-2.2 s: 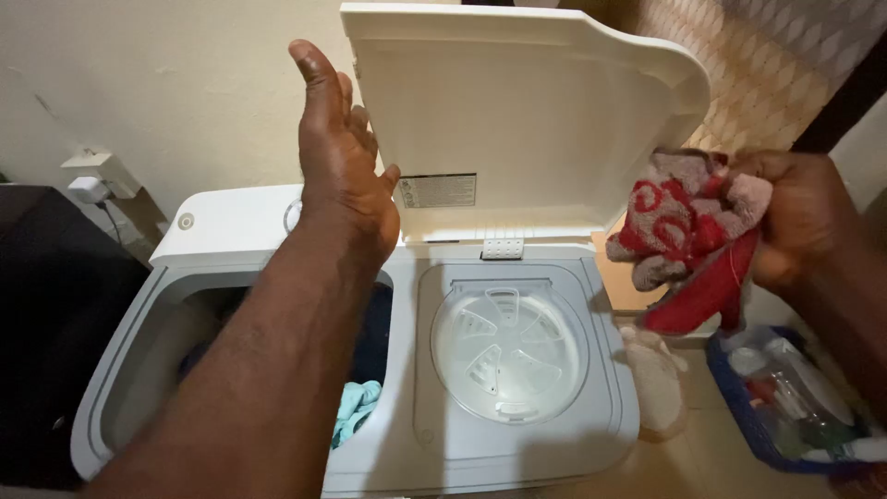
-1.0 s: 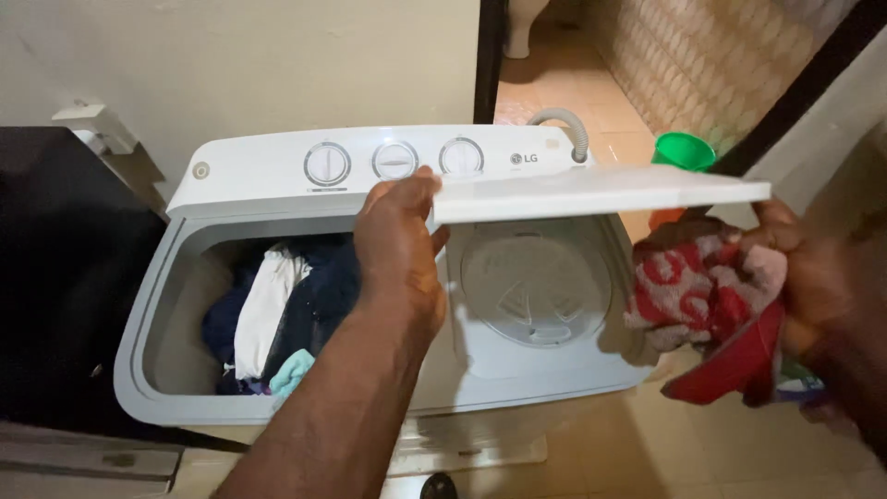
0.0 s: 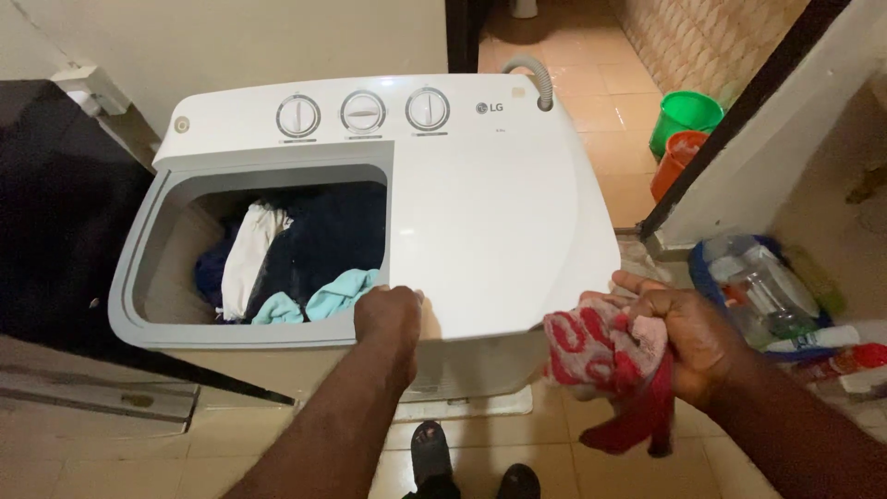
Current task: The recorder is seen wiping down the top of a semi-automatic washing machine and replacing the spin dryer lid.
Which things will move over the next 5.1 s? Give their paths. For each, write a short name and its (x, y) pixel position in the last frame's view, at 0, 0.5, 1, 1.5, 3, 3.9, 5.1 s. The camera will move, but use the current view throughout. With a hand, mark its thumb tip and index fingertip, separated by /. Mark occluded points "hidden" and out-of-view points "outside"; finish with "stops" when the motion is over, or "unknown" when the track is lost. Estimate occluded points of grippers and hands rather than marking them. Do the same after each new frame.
red and pink patterned cloth: (617, 371) (529, 275) (490, 264) (455, 241) (474, 94) (475, 139) (445, 237)
left hand: (414, 293)/(399, 296) (436, 250)/(426, 251) (422, 231)/(411, 220) (468, 272)/(451, 226) (440, 117)/(421, 82) (435, 166)/(430, 165) (392, 260)/(376, 268)
right hand: (628, 311)/(612, 280) (557, 231)/(541, 200) (556, 220)/(577, 182) (470, 271)/(476, 218) (455, 130)/(449, 89) (459, 178)/(445, 135) (426, 298)/(408, 248)

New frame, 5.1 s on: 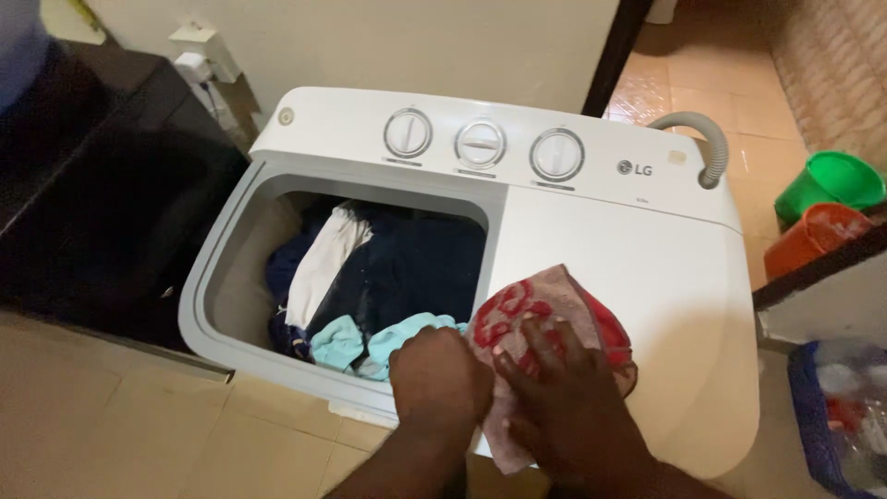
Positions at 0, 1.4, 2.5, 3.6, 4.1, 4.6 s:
red and pink patterned cloth: (547, 353) (534, 191) (562, 195) (641, 351) (668, 360) (705, 306)
left hand: (478, 364)/(455, 365) (515, 191)/(506, 178) (557, 231)/(547, 227) (617, 409)/(604, 392) (654, 434)/(661, 372) (700, 383)/(691, 333)
right hand: (511, 426)/(500, 356) (503, 242)/(498, 180) (551, 236)/(553, 190) (614, 413)/(645, 350) (654, 412)/(698, 375) (689, 351)/(727, 301)

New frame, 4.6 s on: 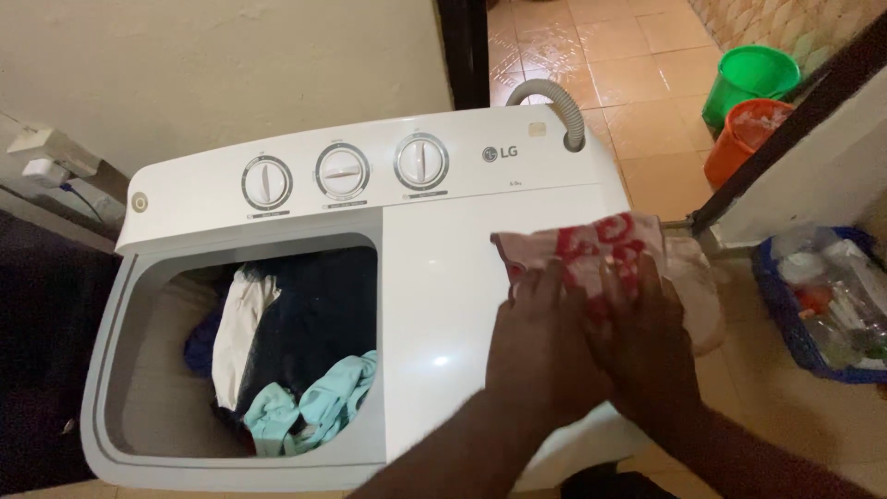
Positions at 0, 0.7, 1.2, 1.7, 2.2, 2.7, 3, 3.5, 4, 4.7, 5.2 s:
red and pink patterned cloth: (589, 277) (573, 199) (577, 202) (575, 286) (512, 372) (439, 397) (427, 405) (415, 380) (405, 293) (365, 230) (296, 216)
left hand: (599, 364)/(581, 312) (591, 226)/(571, 196) (586, 249)/(569, 227) (574, 413)/(545, 314) (491, 447)/(476, 413) (409, 443)/(397, 439) (389, 432)/(380, 422) (371, 388)/(384, 371) (410, 309)/(413, 299) (350, 219)/(349, 206) (266, 205)/(272, 202)
right hand: (590, 326)/(610, 266) (572, 217)/(610, 133) (585, 249)/(577, 208) (573, 344)/(583, 305) (509, 443)/(529, 380) outside/(429, 411) outside/(395, 410) (377, 491)/(377, 406) (341, 374)/(352, 300) (321, 288)/(309, 226) (267, 265)/(263, 211)

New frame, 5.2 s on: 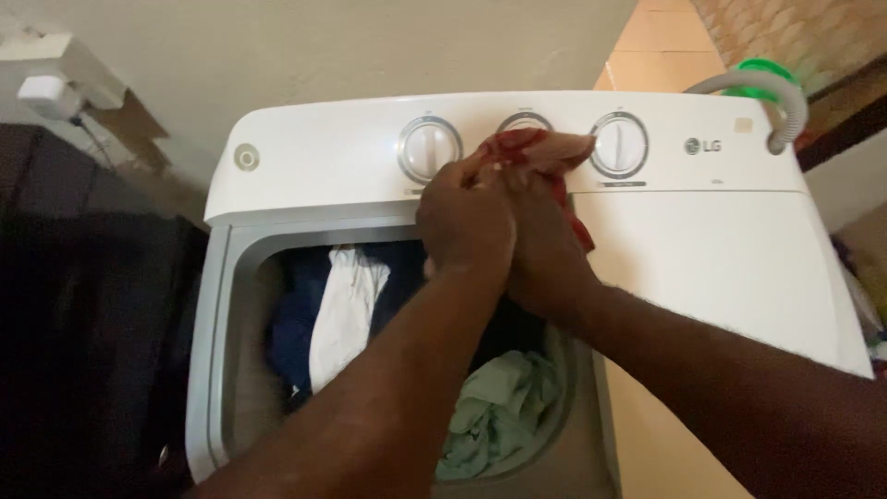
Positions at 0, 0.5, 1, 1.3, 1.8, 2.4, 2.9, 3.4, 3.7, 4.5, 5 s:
red and pink patterned cloth: (527, 187) (511, 155) (498, 139) (498, 147) (461, 159) (379, 137) (270, 155) (269, 139) (301, 143) (382, 122) (461, 133)
left hand: (486, 168)/(476, 164) (515, 164)/(511, 140) (466, 136)/(456, 158) (441, 138)/(436, 138) (390, 117)/(379, 123) (363, 140)/(353, 127) (242, 157)/(225, 157) (225, 137)/(194, 140) (283, 133)/(229, 87) (450, 154)/(413, 60) (485, 184)/(474, 134)
right hand: (475, 242)/(484, 175) (498, 190)/(502, 154) (453, 184)/(455, 126) (484, 191)/(499, 154) (468, 182)/(463, 147) (390, 211)/(369, 153) (303, 233)/(259, 166) (254, 193)/(207, 99) (345, 87)/(333, 85) (440, 110)/(449, 103) (488, 157)/(488, 102)

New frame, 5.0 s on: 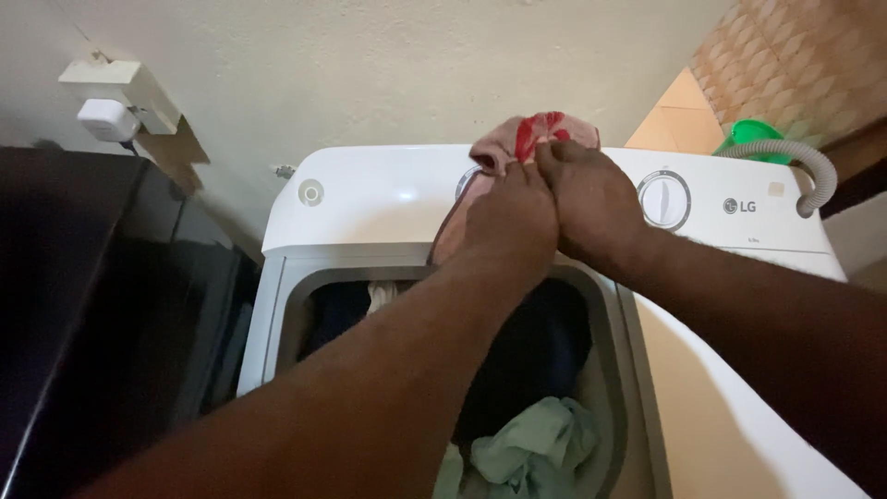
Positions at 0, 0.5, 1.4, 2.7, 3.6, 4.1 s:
red and pink patterned cloth: (513, 173) (549, 177) (608, 206) (665, 244) (718, 266) (703, 192)
left hand: (535, 222)/(525, 174) (552, 254)/(540, 222) (637, 236)/(618, 185) (730, 245)/(736, 222) (714, 267)/(683, 247) (736, 193)/(716, 164)
right hand: (539, 196)/(540, 146) (555, 231)/(547, 187) (621, 211)/(611, 167) (730, 184)/(722, 198) (745, 264)/(733, 240) (716, 177)/(733, 136)

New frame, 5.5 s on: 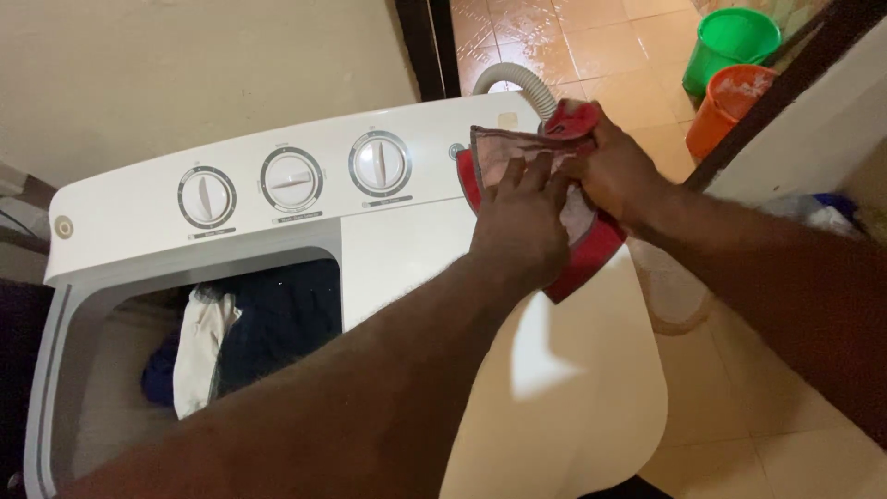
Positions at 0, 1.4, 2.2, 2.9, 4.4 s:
red and pink patterned cloth: (547, 194) (467, 424) (327, 463) (340, 345) (36, 321)
left hand: (557, 227)/(563, 164) outside/(420, 476) outside (329, 431)/(310, 357) (42, 348)/(22, 302)
right hand: (559, 168)/(564, 129) (491, 456)/(537, 416) outside/(352, 430) (338, 354)/(343, 300) (41, 339)/(38, 328)

